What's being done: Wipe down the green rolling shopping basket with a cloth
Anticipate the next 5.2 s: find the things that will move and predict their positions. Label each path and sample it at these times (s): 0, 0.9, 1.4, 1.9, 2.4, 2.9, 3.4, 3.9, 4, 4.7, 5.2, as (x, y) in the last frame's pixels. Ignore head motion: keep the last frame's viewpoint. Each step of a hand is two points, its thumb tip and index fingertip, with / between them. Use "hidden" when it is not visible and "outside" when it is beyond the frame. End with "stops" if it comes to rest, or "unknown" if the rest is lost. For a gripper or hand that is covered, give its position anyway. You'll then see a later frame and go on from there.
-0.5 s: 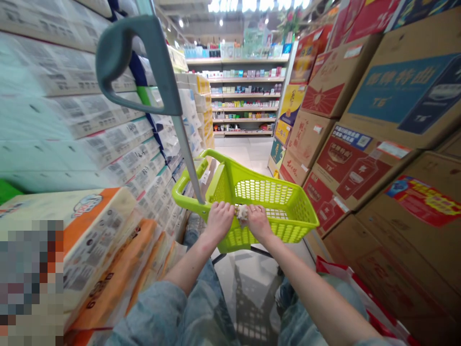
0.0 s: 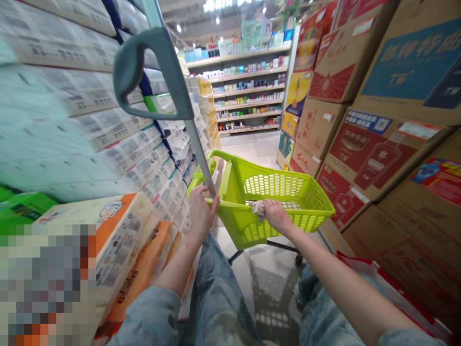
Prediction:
green rolling shopping basket: (258, 199) (266, 190) (264, 192) (262, 192) (258, 191) (256, 192) (257, 186) (254, 190) stops
small grey-white cloth: (259, 209) (279, 207) (258, 214) (282, 210) (257, 225) (253, 212) (249, 194) (261, 201) (261, 202) (253, 207) (260, 224)
left hand: (218, 198)/(213, 191) (242, 197)/(233, 199) (241, 198)/(233, 199) (239, 198)/(232, 200) (240, 198)/(233, 199) (239, 198)/(233, 198) (235, 202)/(235, 205) (222, 196)/(224, 200) (221, 194)/(221, 202) (229, 195)/(227, 201) (241, 197)/(238, 203)
right hand: (263, 210)/(261, 206) (279, 213)/(276, 204) (253, 214)/(253, 209) (277, 212)/(274, 210) (256, 231)/(252, 226) (245, 220)/(244, 219) (246, 203)/(242, 195) (262, 197)/(260, 200) (263, 196)/(261, 200) (257, 206)/(253, 196) (256, 227)/(257, 227)

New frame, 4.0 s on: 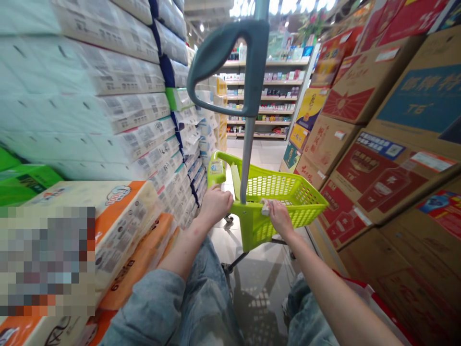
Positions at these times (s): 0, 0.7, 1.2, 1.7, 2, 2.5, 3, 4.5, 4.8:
green rolling shopping basket: (264, 195) (267, 196) (266, 196) (264, 190) (261, 190) (260, 188) (257, 183) (261, 190) (262, 191)
small grey-white cloth: (267, 208) (260, 212) (263, 230) (264, 229) (262, 234) (275, 203) (263, 186) (267, 207) (271, 209)
left hand: (231, 194)/(229, 202) (239, 196)/(235, 202) (251, 200)/(246, 205) (259, 203)/(255, 207) (262, 204)/(257, 209) (260, 204)/(257, 209) (258, 204)/(256, 207) (241, 191)/(244, 200) (246, 192)/(248, 198)
right hand: (270, 202)/(266, 206) (265, 212)/(261, 201) (258, 232)/(259, 233) (259, 227)/(265, 230) (258, 231)/(264, 235) (275, 205)/(279, 208) (267, 182)/(263, 182) (269, 209)/(266, 198) (257, 223)/(263, 206)

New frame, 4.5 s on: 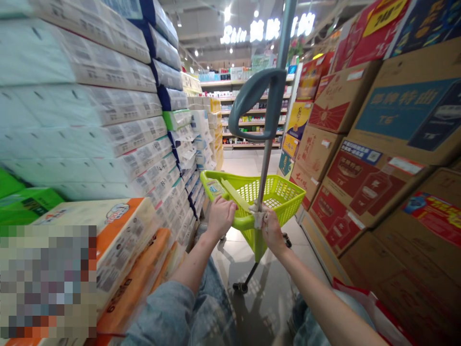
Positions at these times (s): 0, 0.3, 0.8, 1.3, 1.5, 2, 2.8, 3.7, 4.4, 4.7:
small grey-white cloth: (260, 217) (263, 219) (244, 222) (248, 224) (252, 227) (236, 223) (271, 224) (268, 208) (273, 216) (274, 219)
left hand: (234, 204)/(238, 212) (239, 205)/(241, 210) (238, 204)/(242, 206) (237, 206)/(241, 204) (230, 196)/(232, 190) (229, 194)/(232, 188) (242, 199)/(242, 198) (247, 200)/(245, 199) (247, 197)/(242, 202) (251, 198)/(245, 202)
right hand: (262, 220)/(259, 209) (251, 234)/(256, 217) (248, 219)/(246, 221) (251, 217)/(252, 225) (255, 221)/(256, 227) (234, 224)/(244, 222) (273, 224)/(272, 224) (254, 216)/(255, 206) (261, 218)/(278, 210) (268, 215)/(279, 215)

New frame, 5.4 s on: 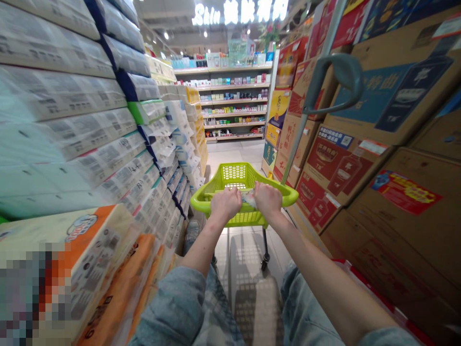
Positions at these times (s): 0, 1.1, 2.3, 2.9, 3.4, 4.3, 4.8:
small grey-white cloth: (251, 199) (263, 199) (258, 197) (248, 201) (252, 196) (245, 198) (276, 195)
left hand: (239, 191)/(235, 194) (234, 193)/(224, 209) (244, 194)/(236, 204) (236, 195)/(233, 203) (231, 197)/(224, 206) stops
right hand: (258, 183)/(259, 191) (267, 184)/(268, 193) (254, 183)/(255, 188) (244, 189)/(244, 193) (246, 185)/(251, 191) (249, 211)/(243, 195) (281, 195)/(273, 185)

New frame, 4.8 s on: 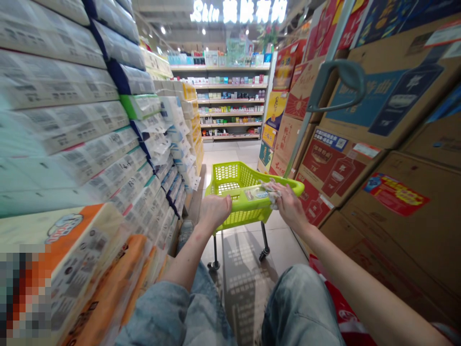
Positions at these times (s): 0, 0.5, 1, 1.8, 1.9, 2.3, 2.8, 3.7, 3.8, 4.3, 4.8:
small grey-white cloth: (273, 195) (239, 190) (265, 184) (282, 188) (285, 187) (271, 191) (244, 195) (261, 190) (261, 192) (257, 206) (256, 204)
left hand: (229, 196)/(221, 206) (228, 196)/(222, 206) (227, 196)/(221, 206) (228, 197)/(220, 207) (229, 197)/(221, 208) (236, 196)/(228, 208) (239, 198)/(232, 207) (237, 203)/(237, 218) (237, 203)/(239, 218) (239, 204)/(244, 217) (240, 200)/(245, 210)
right hand: (277, 196)/(269, 185) (240, 186)/(242, 192) (267, 180)/(268, 188) (289, 188)/(285, 189) (291, 185)/(289, 187) (277, 198)/(273, 185) (249, 194)/(245, 192) (264, 182)/(266, 194) (263, 186)/(264, 195) (264, 209)/(257, 207) (258, 201)/(264, 211)

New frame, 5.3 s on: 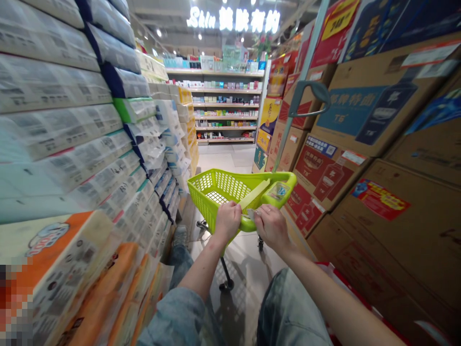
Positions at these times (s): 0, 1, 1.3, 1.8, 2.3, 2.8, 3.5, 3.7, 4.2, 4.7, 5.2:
green rolling shopping basket: (230, 198) (221, 193) (221, 199) (229, 211) (228, 212) (228, 217) (228, 224) (229, 226) (229, 224) (226, 222) (226, 221)
small grey-white cloth: (252, 214) (252, 198) (254, 203) (271, 212) (267, 217) (264, 218) (279, 234) (288, 235) (286, 221) (283, 206) (258, 210)
left hand: (239, 205)/(241, 216) (243, 197)/(241, 200) (246, 199)/(245, 200) (257, 209)/(256, 207) (257, 210)/(256, 209) (259, 216)/(259, 216) (263, 224)/(262, 224) (265, 225)/(265, 222) (264, 224)/(260, 222) (264, 226)/(259, 236) (256, 226)/(256, 234)
right hand: (256, 214)/(253, 219) (254, 194)/(258, 206) (256, 201)/(257, 208) (273, 209)/(274, 215) (269, 216)/(270, 218) (267, 216)/(267, 220) (285, 237)/(279, 227) (295, 233)/(288, 230) (289, 210)/(292, 225) (291, 204)/(287, 205) (264, 215)/(259, 212)

